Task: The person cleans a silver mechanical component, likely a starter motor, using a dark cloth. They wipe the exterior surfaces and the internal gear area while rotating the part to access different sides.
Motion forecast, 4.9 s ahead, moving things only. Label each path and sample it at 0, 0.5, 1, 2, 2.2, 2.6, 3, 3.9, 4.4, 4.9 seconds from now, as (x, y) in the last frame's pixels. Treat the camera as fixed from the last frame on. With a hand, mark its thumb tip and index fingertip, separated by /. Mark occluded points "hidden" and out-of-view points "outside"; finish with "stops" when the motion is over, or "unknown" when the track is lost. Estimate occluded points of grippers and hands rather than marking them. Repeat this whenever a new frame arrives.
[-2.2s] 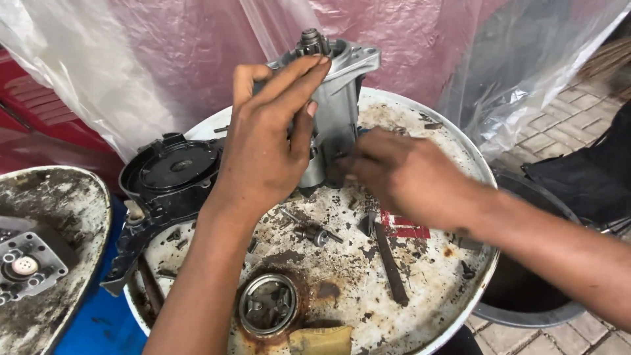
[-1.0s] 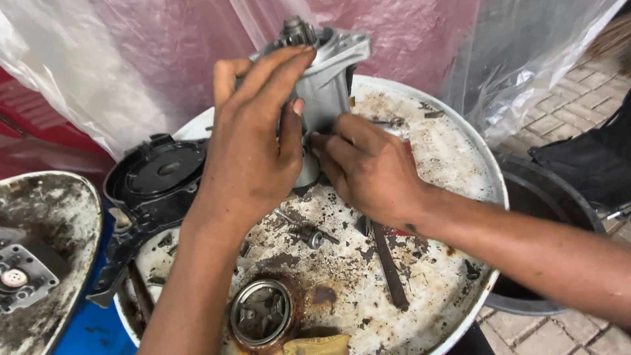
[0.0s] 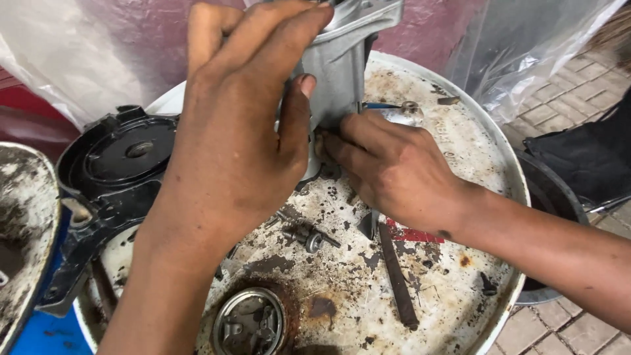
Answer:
silver starter motor: (327, 73) (337, 72) (313, 79) (310, 77) (311, 77) (311, 85) (314, 74) (318, 75) (322, 76) (339, 75)
dark dirty cloth: (322, 144) (332, 120) (287, 139) (320, 176) (345, 156) (381, 89) (378, 78) (371, 90) (365, 96) (385, 96)
left hand: (291, 76)/(325, 11) (308, 78)/(331, 3) (261, 61)/(304, 18) (273, 83)/outside (284, 86)/outside (317, 96)/(271, 16) (287, 57)/(285, 7) (295, 74)/(286, 37) (299, 85)/(271, 24) (304, 83)/outside
right hand: (341, 152)/(328, 148) (350, 135)/(353, 144) (311, 158)/(305, 149) (327, 201)/(331, 186) (347, 179)/(336, 162) (381, 102)/(369, 101) (383, 86)/(371, 89) (377, 96)/(360, 98) (382, 100)/(351, 88) (382, 96)/(367, 109)

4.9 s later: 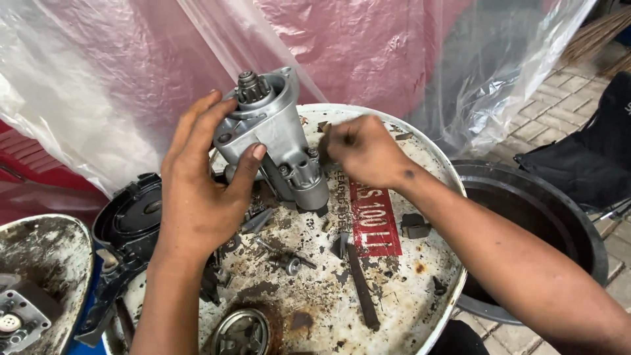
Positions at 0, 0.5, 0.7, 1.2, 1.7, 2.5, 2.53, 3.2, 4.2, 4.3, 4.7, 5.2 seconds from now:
silver starter motor: (278, 141) (274, 137) (273, 137) (268, 138) (265, 138) (264, 137) (264, 138) (261, 139) (262, 138) stops
dark dirty cloth: (330, 145) (328, 146) (329, 144) (325, 142) (318, 133) (309, 178) (307, 186) (313, 171) (323, 146) (306, 160) (314, 155) (323, 126)
left hand: (257, 148)/(233, 100) (245, 149)/(221, 100) (242, 148)/(218, 99) (239, 148)/(220, 102) (243, 144)/(209, 95) (247, 149)/(226, 103) (247, 149)/(226, 104) (249, 152)/(226, 109) stops
right hand: (328, 145)/(318, 155) (335, 163)/(323, 154) (337, 160)/(328, 138) (335, 159)/(324, 141) (325, 151)/(318, 121) (302, 192)/(301, 179) (299, 201)/(298, 191) (309, 168)/(322, 174) (321, 171)/(322, 142) (312, 176)/(310, 147) (312, 171)/(318, 159) (324, 141)/(328, 118)

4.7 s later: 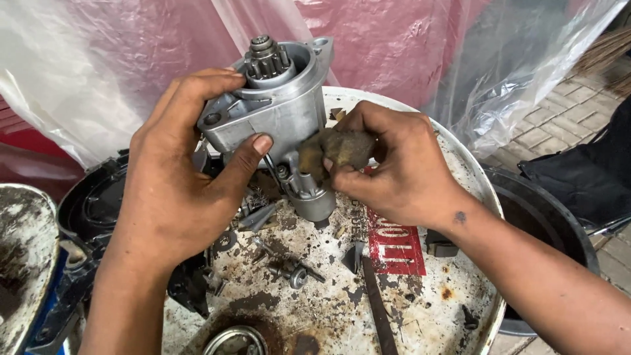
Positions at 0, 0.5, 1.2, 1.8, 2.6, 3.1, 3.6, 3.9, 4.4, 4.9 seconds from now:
silver starter motor: (286, 124) (287, 123) (286, 123) (282, 123) (286, 122) (282, 122) (274, 122) (267, 121) (241, 110) (265, 136)
dark dirty cloth: (340, 151) (359, 116) (371, 148) (356, 155) (373, 143) (378, 123) (352, 143) (278, 189) (249, 192) (276, 120)
left hand: (263, 143)/(243, 85) (263, 142)/(244, 84) (263, 141)/(244, 84) (262, 145)/(241, 91) (266, 142)/(244, 85) (264, 143)/(242, 85) (240, 125)/(242, 79) (219, 116)/(229, 80) (199, 101)/(226, 75) (133, 85)/(168, 59)
right hand: (335, 170)/(345, 158) (358, 137)/(365, 107) (345, 171)/(348, 133) (329, 169)/(330, 139) (337, 159)/(346, 129) (339, 138)/(351, 118) (330, 170)/(361, 119) (268, 211)/(269, 221) (256, 196)/(262, 219) (282, 144)/(278, 89)

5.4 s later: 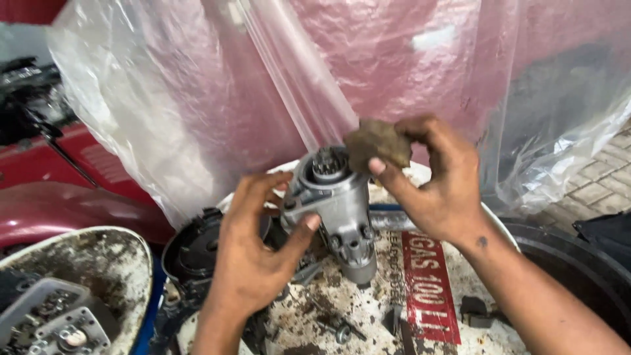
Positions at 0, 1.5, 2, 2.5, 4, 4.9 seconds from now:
silver starter motor: (338, 212) (345, 199) (347, 200) (346, 205) (351, 205) (338, 210)
dark dirty cloth: (378, 146) (349, 159) (355, 160) (325, 181) (270, 192) (279, 180)
left hand: (316, 220)/(294, 180) (324, 217)/(303, 200) (324, 219)/(304, 201) (325, 219)/(301, 204) (279, 201)/(253, 196) (294, 174)/(287, 188)
right hand: (377, 162)/(391, 137) (362, 170)/(362, 174) (363, 170)/(363, 162) (336, 193)/(331, 175) (347, 161)/(325, 142) (343, 164)/(333, 157)

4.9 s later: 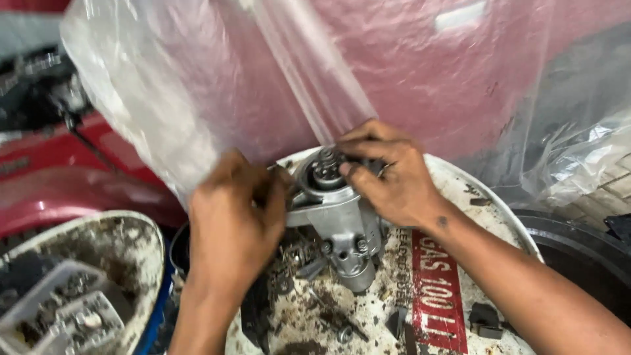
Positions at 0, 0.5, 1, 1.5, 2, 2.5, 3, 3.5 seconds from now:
dark dirty cloth: (273, 184) (261, 183) (267, 189) (303, 199) (318, 198) (286, 185) (251, 181) (284, 178)
left hand: (289, 178)/(283, 191) (283, 179)/(280, 174) (284, 184)/(280, 177) (318, 198)/(308, 208) (330, 208)/(327, 200) (302, 198)/(290, 186) (257, 189)/(253, 184) (280, 183)/(284, 189)
right hand: (343, 167)/(333, 157) (347, 163)/(333, 151) (348, 163)/(333, 148) (348, 165)/(331, 147) (352, 163)/(333, 152) (349, 164)/(331, 153) (351, 167)/(331, 156) (355, 160)/(336, 150)

